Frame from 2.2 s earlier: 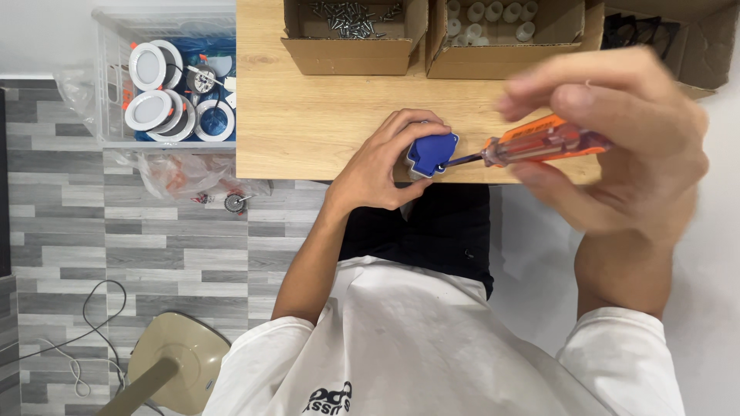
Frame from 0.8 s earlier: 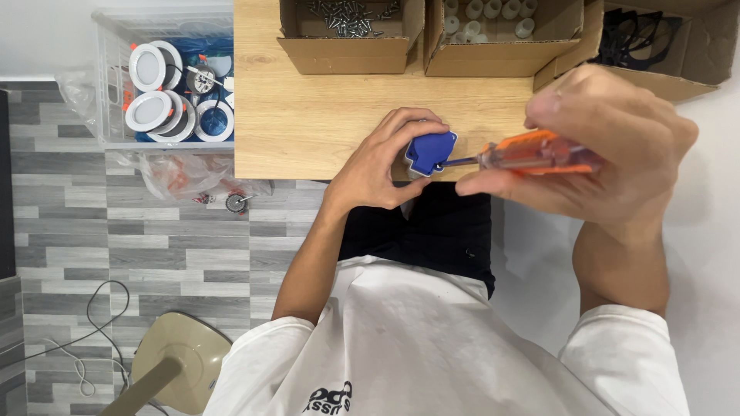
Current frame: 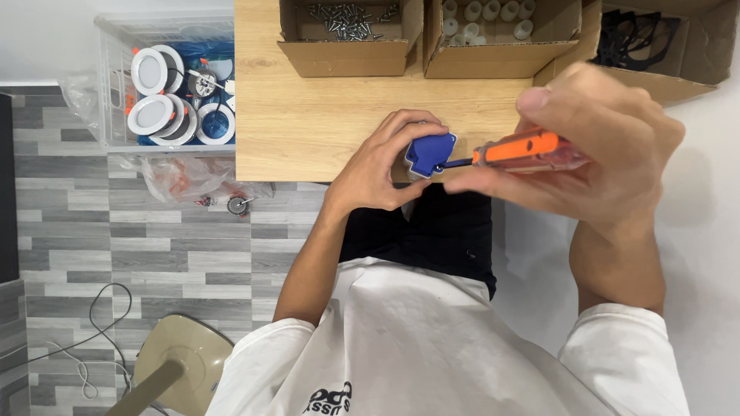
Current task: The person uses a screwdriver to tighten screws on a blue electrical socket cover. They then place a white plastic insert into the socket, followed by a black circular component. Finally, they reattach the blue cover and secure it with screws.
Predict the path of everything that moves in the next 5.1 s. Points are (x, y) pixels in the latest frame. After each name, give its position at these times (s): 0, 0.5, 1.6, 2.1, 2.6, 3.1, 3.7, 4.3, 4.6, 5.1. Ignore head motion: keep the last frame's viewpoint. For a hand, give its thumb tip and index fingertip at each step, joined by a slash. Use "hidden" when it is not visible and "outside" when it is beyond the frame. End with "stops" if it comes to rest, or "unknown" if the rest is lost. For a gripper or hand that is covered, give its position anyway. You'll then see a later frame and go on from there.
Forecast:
orange-handled screwdriver: (491, 155) (488, 156) (488, 140) (496, 114) (571, 83) outside (489, 9) (545, 163) (522, 192) (526, 198)
white socket box with blue cover: (429, 155) (430, 154) (430, 154) (426, 145) (429, 144) (431, 132) (432, 131) (430, 144) stops
small metal screw: hidden hidden hidden hidden hidden hidden outside (372, 136) (377, 177) (382, 181)
left hand: (433, 179)/(446, 132) (434, 179)/(446, 131) (438, 183)/(443, 130) (449, 171)/(425, 118) (447, 168)/(426, 116) (440, 152)/(431, 105) (436, 164)/(415, 104) (371, 158)/(355, 120) (381, 184)/(376, 173) (378, 186)/(378, 181)
right hand: (455, 178)/(523, 103) (496, 173)/(516, 108) (463, 174)/(536, 90) (469, 120)/(577, 53) (654, 88)/(621, 72) (443, 13)/(482, 7) (512, 28)/(600, 26) (588, 190)/(676, 178) (563, 210)/(633, 204) (567, 215)/(632, 209)

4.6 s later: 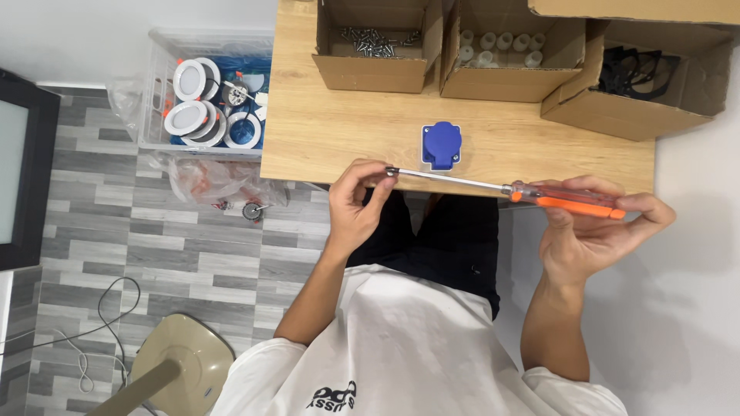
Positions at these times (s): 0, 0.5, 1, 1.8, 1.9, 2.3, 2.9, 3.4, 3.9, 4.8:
orange-handled screwdriver: (520, 192) (525, 200) (524, 202) (572, 195) (567, 184) (595, 163) (539, 134) (528, 141) (526, 143) (507, 159)
small metal screw: (388, 171) (392, 179) (393, 184) (446, 209) (450, 199) (463, 178) (448, 163) (453, 166) stops
left hand: (391, 179)/(388, 170) (389, 183)/(389, 179) (389, 190)/(391, 182) (425, 175)/(436, 129) (427, 181)/(442, 116) (446, 187)/(441, 116) (458, 189)/(444, 131) stops
right hand: (557, 208)/(622, 206) (562, 216)/(623, 213) (557, 215)/(616, 210) (617, 204)/(708, 160) (620, 194)/(711, 141) (663, 160)/(675, 133) (585, 136)/(654, 63) (510, 160)/(596, 74) (521, 164)/(582, 81) (537, 178)/(546, 110)

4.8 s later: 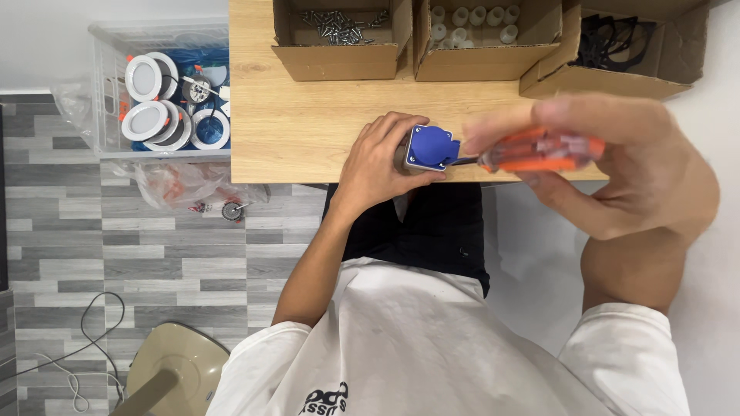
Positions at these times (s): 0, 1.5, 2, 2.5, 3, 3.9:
orange-handled screwdriver: (499, 157) (495, 137) (486, 144) (496, 127) (485, 155) (489, 142)
right hand: (531, 173)/(543, 106) (456, 144)/(530, 74) (508, 152)/(511, 91) (449, 141)/(522, 57) (511, 159)/(503, 116) (486, 149)/(506, 87)

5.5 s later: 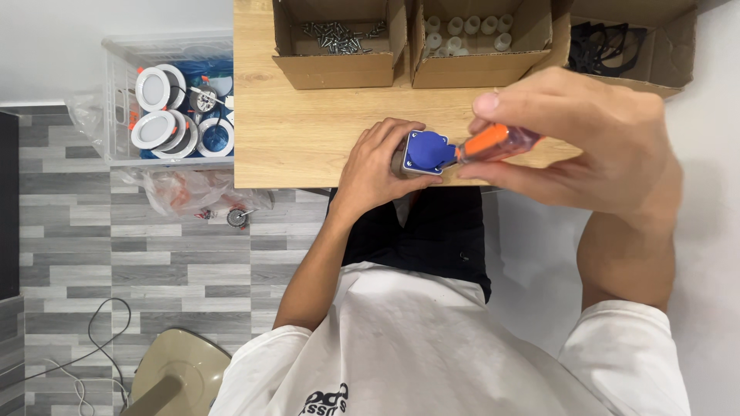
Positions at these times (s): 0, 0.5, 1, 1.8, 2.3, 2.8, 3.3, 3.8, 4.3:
orange-handled screwdriver: (474, 149) (477, 144) (477, 139) (485, 116) (578, 74) (502, 114) (461, 129) stops
white socket box with blue cover: (424, 154) (424, 153) (426, 153) (421, 149) (420, 149) (409, 150) (406, 145) (406, 143) (374, 159)
left hand: (440, 182)/(423, 128) (439, 182)/(423, 129) (441, 183)/(424, 129) (441, 171)/(412, 127) (440, 174)/(413, 129) (431, 172)/(407, 127) (424, 165)/(400, 124) (424, 164)/(400, 121) (341, 151)/(384, 142)
right hand: (461, 164)/(486, 105) (437, 170)/(486, 87) (488, 143)/(484, 90) (456, 110)/(507, 42) (669, 38)/(632, 26) (537, 103)/(572, 95) (476, 136)/(502, 127) stops

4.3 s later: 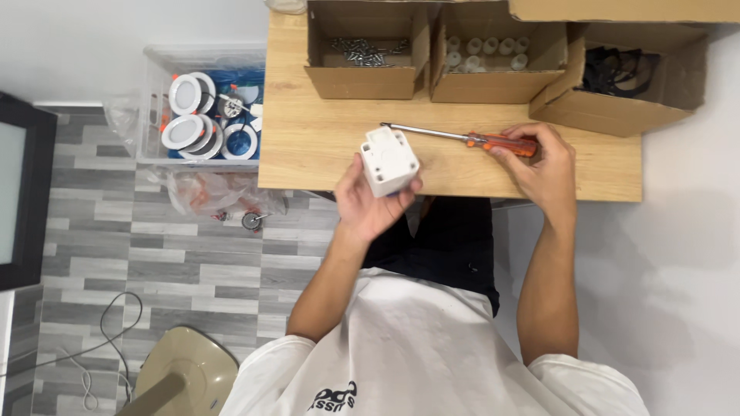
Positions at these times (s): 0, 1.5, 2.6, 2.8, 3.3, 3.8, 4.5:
white socket box with blue cover: (390, 163) (430, 242) (420, 266) (422, 268) (424, 272) (420, 254) (331, 229)
left hand: (359, 154)/(400, 148) (415, 265)/(426, 210) (432, 258)/(436, 250) (433, 270)/(439, 254) (395, 248)/(431, 226) (426, 257)/(427, 229) (325, 207)/(343, 209)
right hand: (487, 149)/(508, 140) (443, 239)/(436, 214) (439, 232)/(409, 222) (442, 242)/(411, 228) (415, 296)/(414, 267) (422, 279)/(425, 215) (449, 244)/(440, 214)

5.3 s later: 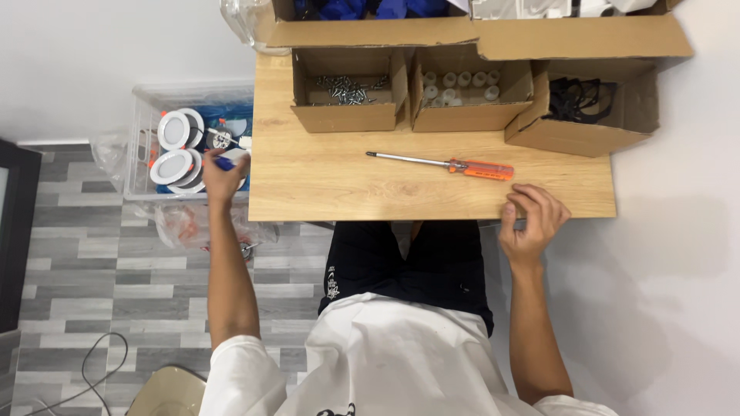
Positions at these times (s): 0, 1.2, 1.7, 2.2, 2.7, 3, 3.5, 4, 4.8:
blue socket cover with black insert: hidden hidden hidden hidden hidden outside (355, 43) (395, 173) (420, 182)
left hand: (247, 154)/(222, 149) (255, 155)/(255, 144) outside (404, 1)/outside (438, 2)/outside outside (376, 72)/outside (410, 189)/(402, 162) (436, 199)/(420, 169)
right hand: (507, 203)/(508, 197) (506, 200)/(504, 194) (515, 197)/(507, 190) (514, 198)/(506, 190) (516, 200)/(506, 192) (515, 199)/(506, 190) (531, 194)/(523, 192) (603, 103)/(598, 106) (545, 93)/(549, 81)

